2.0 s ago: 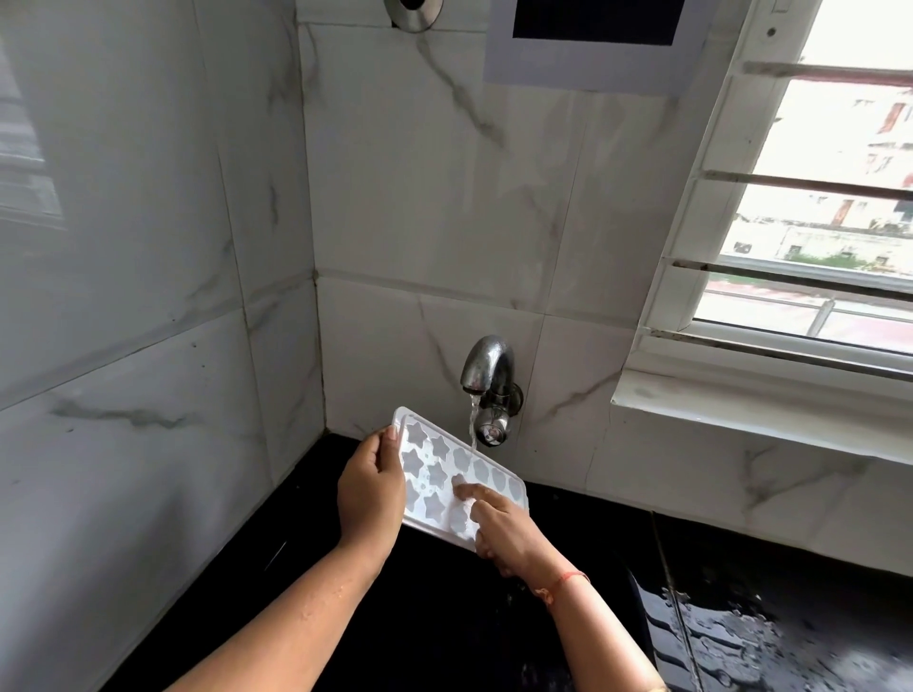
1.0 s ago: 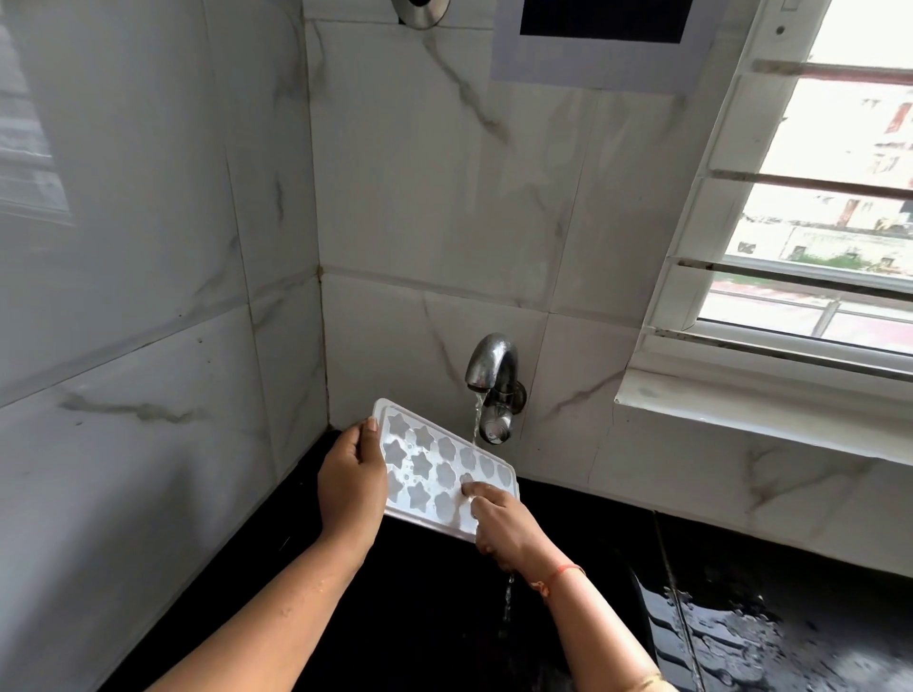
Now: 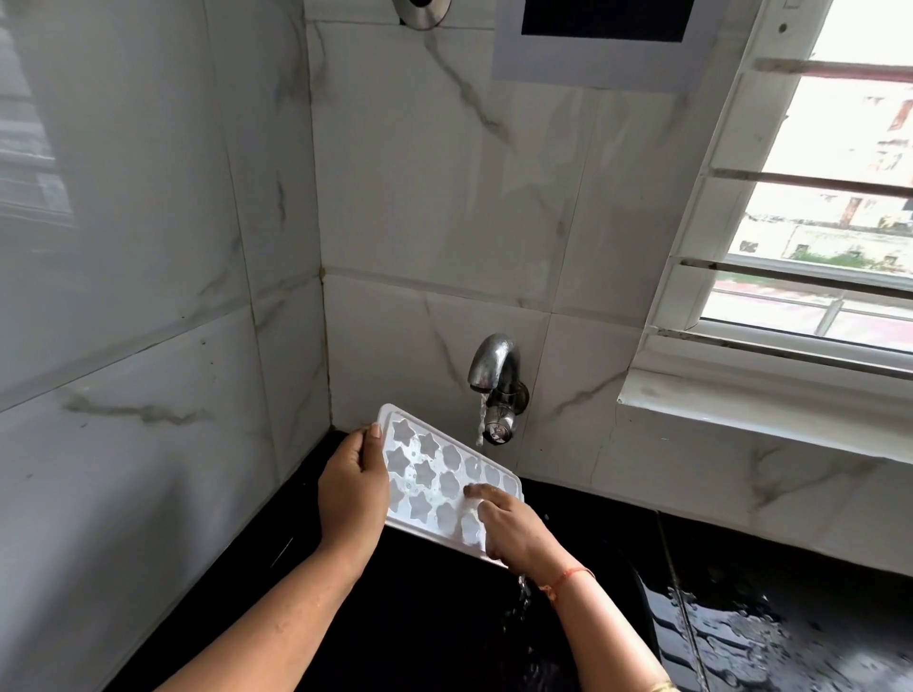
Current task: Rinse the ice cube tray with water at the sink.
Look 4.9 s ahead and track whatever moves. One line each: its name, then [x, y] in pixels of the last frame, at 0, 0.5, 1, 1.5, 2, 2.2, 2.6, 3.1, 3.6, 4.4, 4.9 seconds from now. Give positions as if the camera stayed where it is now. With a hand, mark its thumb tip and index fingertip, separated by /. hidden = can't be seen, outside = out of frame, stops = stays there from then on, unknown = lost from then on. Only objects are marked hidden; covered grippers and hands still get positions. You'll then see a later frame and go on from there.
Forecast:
white ice cube tray: [447, 484] [444, 480] [443, 479] [440, 480] [433, 477] [426, 472] [418, 479] [419, 477] [423, 480] [416, 474] [393, 468]
left hand: [369, 425]/[384, 433] [365, 423]/[379, 451] [366, 422]/[384, 436] [363, 424]/[379, 448] [357, 421]/[369, 448] [345, 416]/[357, 434] [334, 420]/[349, 456] [338, 418]/[350, 449] [340, 420]/[356, 449] [333, 417]/[344, 453] [306, 411]/[319, 447]

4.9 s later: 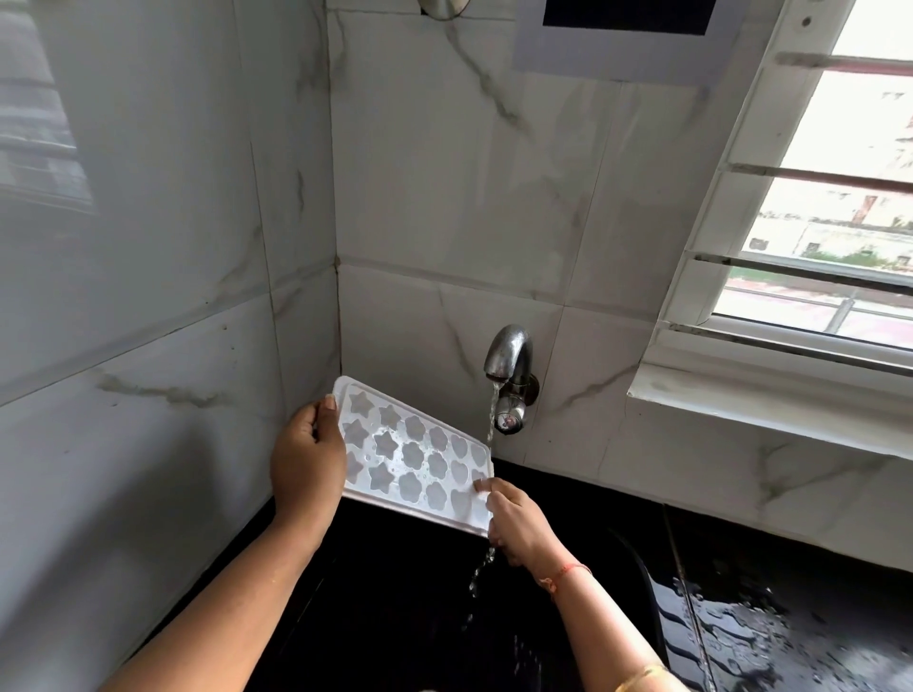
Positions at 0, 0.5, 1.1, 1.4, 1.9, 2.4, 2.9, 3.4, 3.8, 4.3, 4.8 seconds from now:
white ice cube tray: [409, 454] [411, 453] [411, 458] [411, 460] [413, 463] [442, 477] [495, 483] [490, 475] [494, 472] [481, 474] [477, 465]
left hand: [326, 397]/[338, 431] [324, 396]/[339, 426] [326, 402]/[345, 422] [328, 401]/[346, 423] [331, 404]/[348, 426] [392, 415]/[399, 429] [482, 425]/[473, 419] [477, 416]/[469, 412] [484, 413]/[469, 406] [456, 407]/[451, 402] [454, 410]/[449, 400]
right hand: [496, 500]/[470, 486] [487, 489]/[473, 474] [487, 496]/[470, 484] [488, 494]/[472, 499] [487, 494]/[474, 504] [508, 500]/[498, 487] [508, 463]/[476, 466] [511, 439]/[484, 463] [524, 431]/[480, 457] [522, 421]/[472, 466] [510, 444]/[472, 476]

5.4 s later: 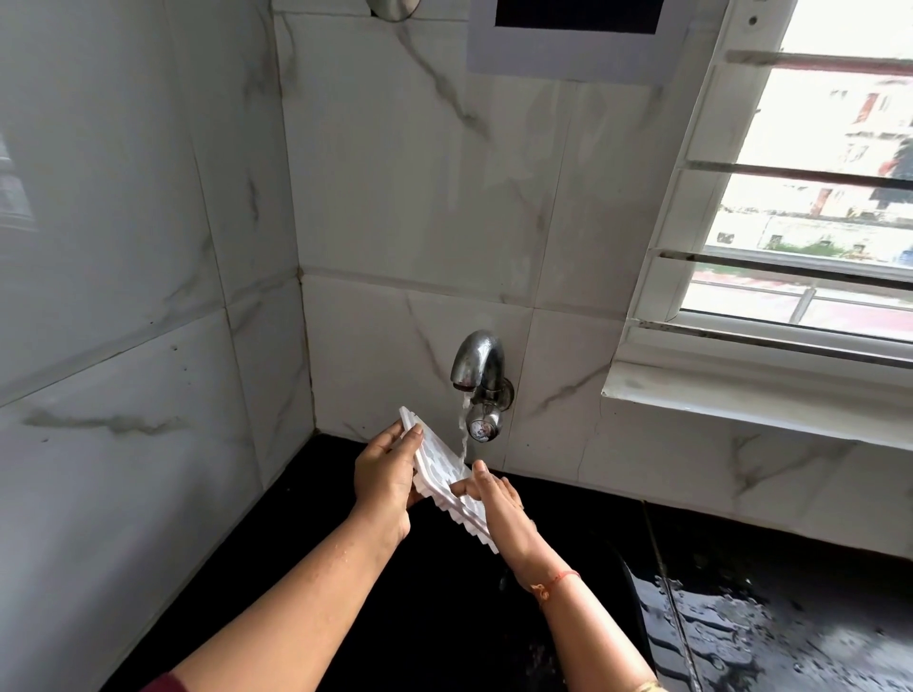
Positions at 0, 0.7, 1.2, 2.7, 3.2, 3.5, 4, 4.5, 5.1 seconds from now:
white ice cube tray: [449, 479] [433, 470] [433, 470] [415, 459] [397, 451] [408, 456] [401, 452] [390, 448] [389, 449]
left hand: [420, 424]/[415, 415] [390, 424]/[387, 412] [394, 427]/[391, 416] [363, 414]/[364, 403] [338, 407]/[340, 394] [351, 413]/[352, 396] [346, 412]/[351, 398] [329, 403]/[331, 390] [329, 404]/[332, 393]
right hand: [479, 459]/[441, 499] [471, 471]/[441, 509] [468, 472]/[439, 509] [485, 464]/[441, 496] [471, 476]/[437, 497] [476, 476]/[441, 495] [470, 479]/[440, 496] [478, 480]/[452, 492] [477, 484]/[454, 497]

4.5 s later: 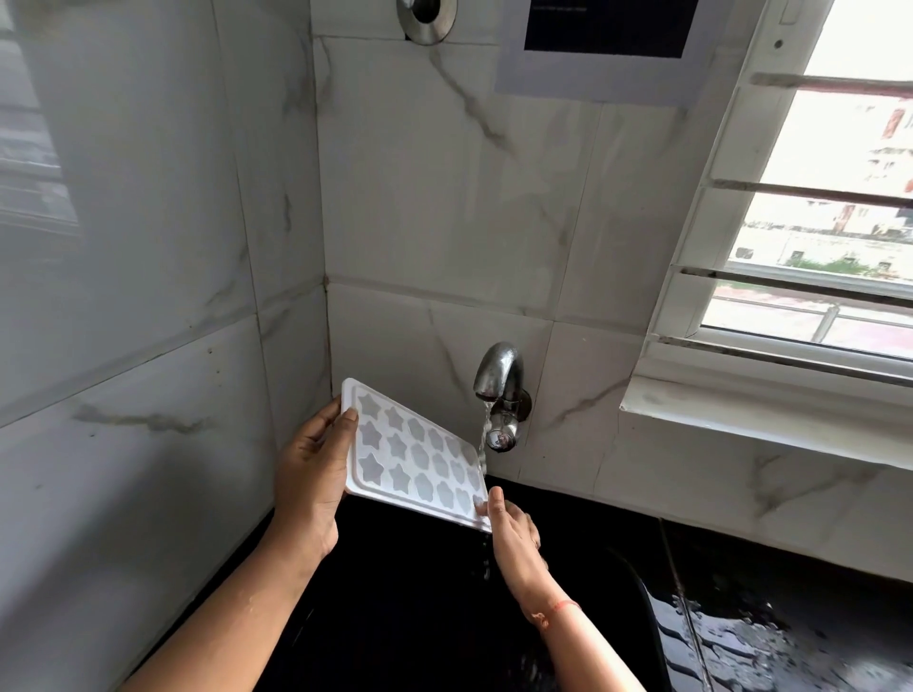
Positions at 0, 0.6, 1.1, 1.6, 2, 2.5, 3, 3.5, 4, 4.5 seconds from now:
white ice cube tray: [412, 455] [412, 456] [415, 462] [418, 461] [442, 479] [472, 514] [485, 508] [481, 493] [480, 509] [463, 505]
left hand: [355, 409]/[358, 396] [355, 410]/[358, 399] [362, 416]/[364, 398] [360, 417]/[362, 399] [405, 420]/[408, 403] [481, 435]/[478, 423] [492, 431]/[486, 425] [463, 421]/[468, 412] [461, 449]/[470, 436] [435, 431]/[443, 423]
right hand: [496, 490]/[469, 501] [495, 494]/[470, 506] [490, 494]/[467, 509] [493, 491]/[468, 506] [499, 494]/[504, 492] [472, 452]/[479, 438] [491, 483]/[475, 496] [508, 508]/[515, 498] [463, 458]/[466, 433] [496, 494]/[510, 473]

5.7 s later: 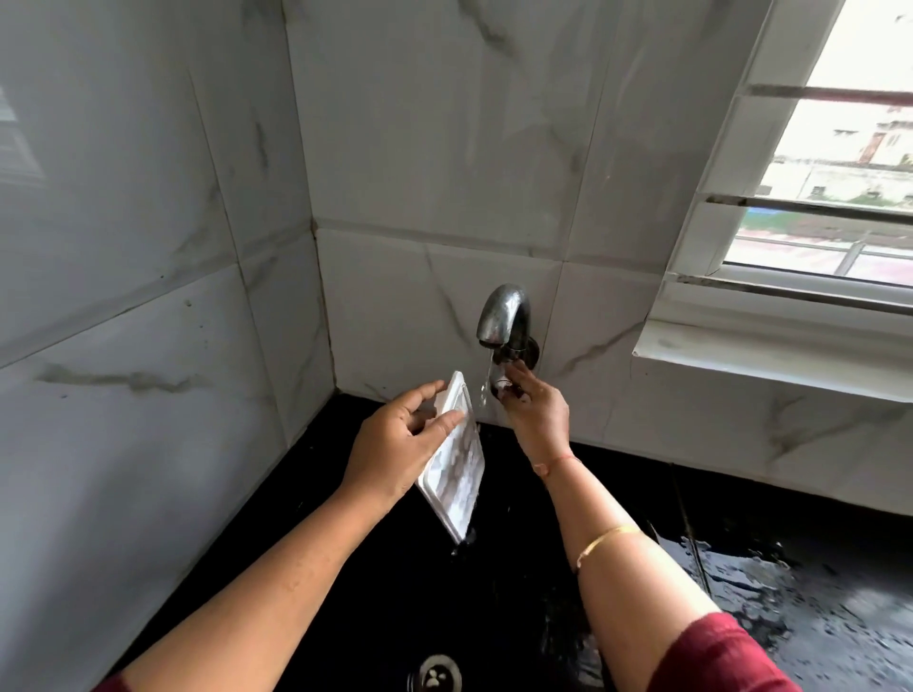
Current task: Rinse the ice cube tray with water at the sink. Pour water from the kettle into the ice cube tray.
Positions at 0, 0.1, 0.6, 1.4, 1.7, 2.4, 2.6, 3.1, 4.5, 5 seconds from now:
white ice cube tray: [452, 459] [444, 473] [467, 507] [514, 502] [529, 529] [534, 553] [561, 487] [572, 621] outside outside
left hand: [462, 418]/[454, 387] [462, 440]/[452, 398] [434, 490]/[453, 443] [389, 524]/[444, 463] [396, 551]/[451, 498] [403, 575]/[450, 520] [401, 550]/[434, 485] [451, 627]/[490, 596] outside outside
right hand: [503, 397]/[508, 365] [504, 429]/[520, 386] [512, 536]/[516, 498] [622, 508]/[603, 489] [636, 534]/[625, 527] [649, 560]/[616, 531] [732, 523]/[685, 453] [667, 616]/[661, 539] outside outside

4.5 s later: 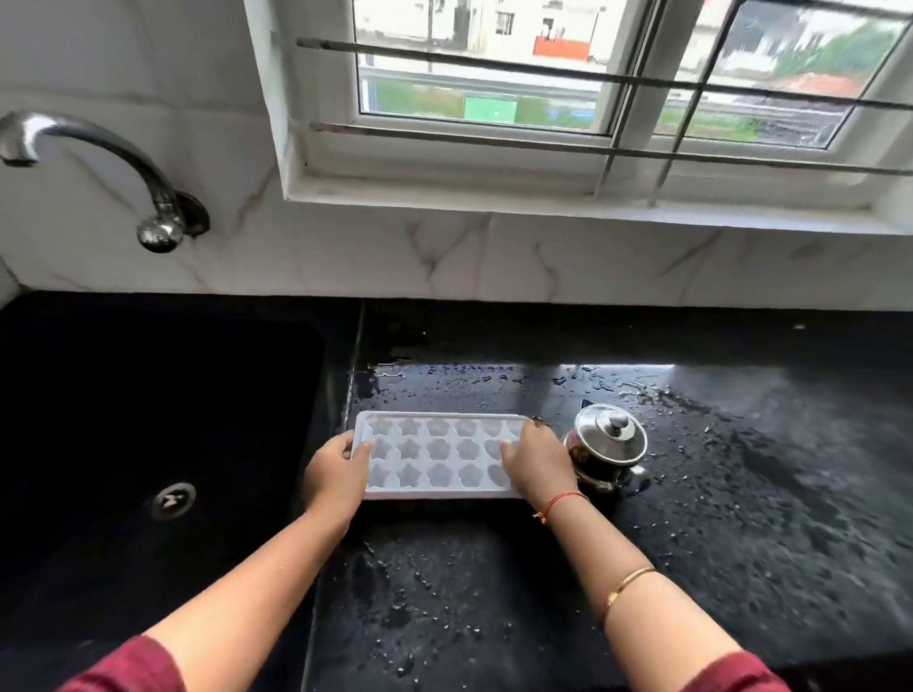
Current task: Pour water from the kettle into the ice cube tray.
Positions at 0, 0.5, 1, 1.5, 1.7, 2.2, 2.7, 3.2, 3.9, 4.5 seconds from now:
white ice cube tray: [445, 455] [464, 458] [460, 456] [464, 458] [466, 457] [463, 459] stops
small steel kettle with lid: [605, 448] [605, 448] [594, 441] [603, 443] [607, 443] [541, 415] [481, 414] [466, 407] stops
left hand: [365, 441]/[370, 437] [373, 447]/[369, 439] [373, 448]/[369, 441] [378, 451]/[372, 439] [378, 460]/[374, 442] [376, 470]/[370, 445] stops
right hand: [506, 436]/[528, 427] [552, 423]/[553, 414] [607, 434]/[652, 452] [610, 438]/[608, 470] [608, 433]/[623, 452] [535, 392]/[539, 397] [467, 385]/[471, 389] [445, 377]/[453, 382] [454, 364]/[470, 378] [454, 366]/[475, 376]

